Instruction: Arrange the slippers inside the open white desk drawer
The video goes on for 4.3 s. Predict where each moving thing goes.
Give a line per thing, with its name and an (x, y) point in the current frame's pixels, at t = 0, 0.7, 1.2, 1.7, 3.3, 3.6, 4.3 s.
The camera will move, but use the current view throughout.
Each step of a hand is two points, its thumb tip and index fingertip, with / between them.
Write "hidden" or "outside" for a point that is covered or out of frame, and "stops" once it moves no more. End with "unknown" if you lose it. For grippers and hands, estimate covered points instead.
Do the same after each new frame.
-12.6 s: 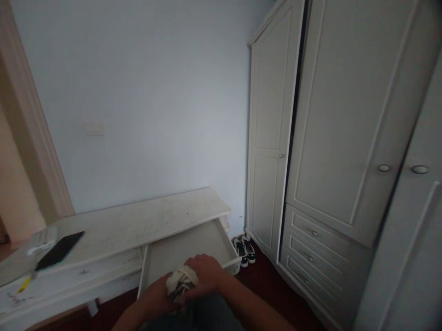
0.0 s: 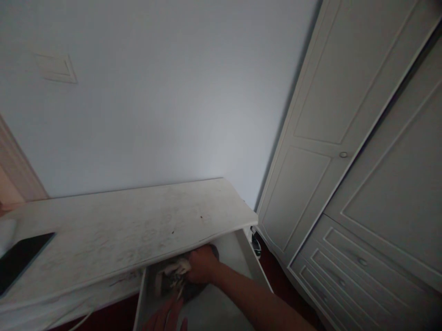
grey and cream cloth bundle (soft slippers): (181, 275) (189, 308) (206, 290) (220, 271) (198, 278) (202, 276) (208, 273)
right hand: (181, 275)/(180, 256) outside/(182, 318) (240, 299)/(233, 289) (238, 304)/(232, 290) (240, 294)/(239, 294) stops

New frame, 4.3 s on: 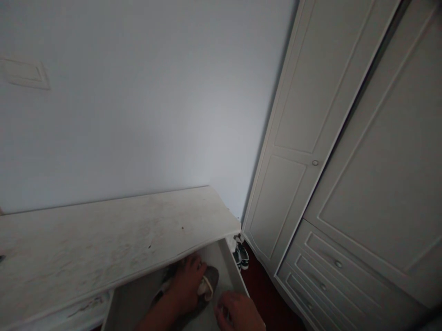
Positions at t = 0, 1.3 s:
grey and cream cloth bundle (soft slippers): (188, 290) (155, 309)
left hand: (194, 295)/(205, 266) (131, 330)/(163, 297)

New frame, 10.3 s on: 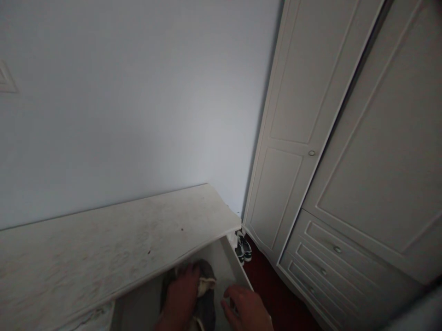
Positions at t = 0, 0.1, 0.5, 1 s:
grey and cream cloth bundle (soft slippers): (191, 294) (201, 297) (201, 284) (210, 279)
left hand: (189, 287)/(200, 270) (201, 297)/(211, 285) (191, 262)/(198, 250) (208, 250)/(211, 242)
right hand: (227, 304)/(225, 303) (227, 304)/(227, 306) (229, 305)/(224, 290) (227, 311)/(224, 300)

